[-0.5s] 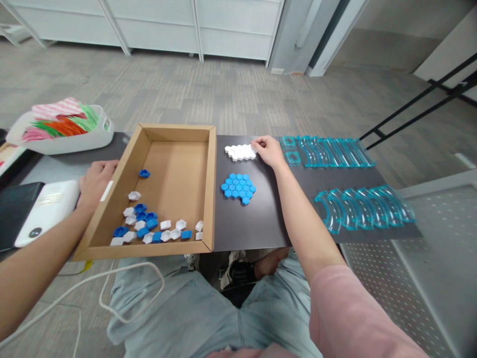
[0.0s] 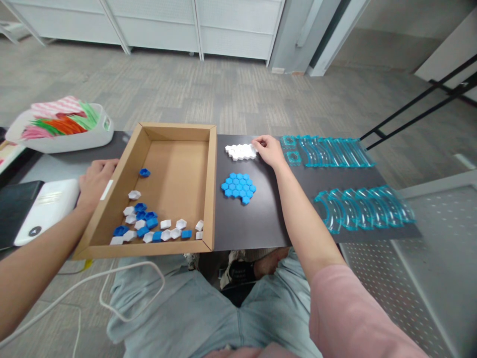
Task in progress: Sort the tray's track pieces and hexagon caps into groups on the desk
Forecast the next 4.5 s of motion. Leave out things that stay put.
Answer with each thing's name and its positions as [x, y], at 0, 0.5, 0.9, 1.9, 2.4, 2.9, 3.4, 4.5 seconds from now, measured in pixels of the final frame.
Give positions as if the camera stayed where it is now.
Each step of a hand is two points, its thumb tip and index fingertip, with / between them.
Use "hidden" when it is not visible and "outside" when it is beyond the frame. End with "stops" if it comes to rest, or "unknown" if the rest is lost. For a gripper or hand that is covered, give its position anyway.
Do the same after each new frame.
white hexagon cap: [165, 224] [165, 224] [165, 224] [193, 152] [266, 146] [262, 155] [260, 154] [256, 153]
right hand: [253, 143]/[251, 145] [255, 135]/[254, 139] [202, 164]/[201, 165] [191, 157]/[192, 148] [265, 148]/[268, 146] [263, 159]/[263, 155] [258, 160]/[259, 152] [254, 152]/[255, 145]

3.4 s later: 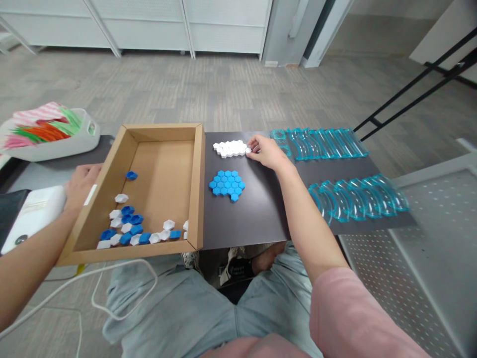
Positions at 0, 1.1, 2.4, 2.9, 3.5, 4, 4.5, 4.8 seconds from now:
white hexagon cap: [248, 150] [242, 149] [211, 159] hidden hidden hidden hidden hidden
white hexagon cap: [168, 225] [168, 225] [168, 182] [232, 155] [230, 160] stops
right hand: [247, 156]/[248, 148] [241, 148]/[242, 141] [170, 190]/[165, 180] [230, 161]/[235, 156] [230, 164]/[229, 159] [227, 161]/[227, 160] stops

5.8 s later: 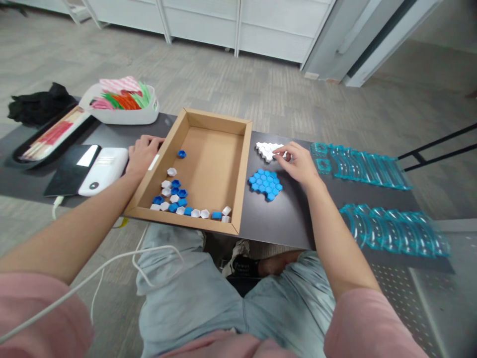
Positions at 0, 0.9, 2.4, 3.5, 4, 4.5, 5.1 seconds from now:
white hexagon cap: [166, 184] [165, 187] [278, 152] [287, 148] [295, 154] [293, 164] [279, 167]
right hand: [276, 157]/[272, 156] [160, 188]/[170, 183] [277, 146]/[269, 148] [287, 144]/[280, 139] [285, 157]/[286, 149] [285, 170]/[286, 166] [278, 174]/[278, 162]

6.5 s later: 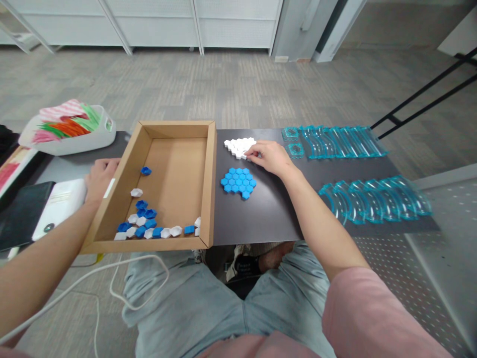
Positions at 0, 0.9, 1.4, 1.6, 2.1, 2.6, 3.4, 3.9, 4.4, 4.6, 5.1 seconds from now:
right hand: [248, 156]/[245, 157] [250, 156]/[246, 156] [244, 154]/[237, 146] [231, 156]/[227, 142] [229, 154]/[226, 143] [231, 154]/[227, 145] [233, 150]/[229, 141] [238, 156]/[233, 141] [251, 157]/[244, 139] stops

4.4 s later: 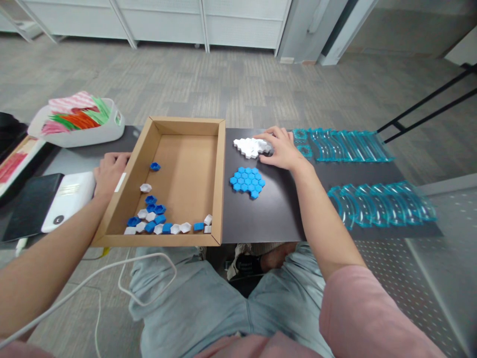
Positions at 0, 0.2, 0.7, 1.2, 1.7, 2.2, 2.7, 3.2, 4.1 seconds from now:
white hexagon cap: [145, 188] [145, 188] [145, 188] [145, 188] [148, 187] [166, 155] [264, 155] stops
right hand: [259, 157]/[253, 139] [259, 157]/[254, 140] [259, 157]/[253, 140] [252, 150]/[248, 140] [142, 191]/[152, 185] [162, 162]/[160, 154] [262, 159]/[267, 156] [263, 163]/[264, 157] [261, 159]/[261, 157]

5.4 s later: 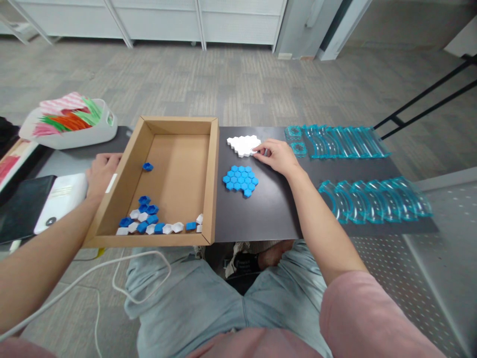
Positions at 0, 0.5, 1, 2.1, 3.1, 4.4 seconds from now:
blue hexagon cap: [152, 209] [152, 209] [152, 209] [162, 171] [262, 188] [259, 186]
right hand: [252, 155]/[252, 153] [254, 155]/[254, 149] [221, 165]/[221, 166] [150, 183]/[143, 186] [260, 196]/[264, 185] [257, 194]/[261, 185]

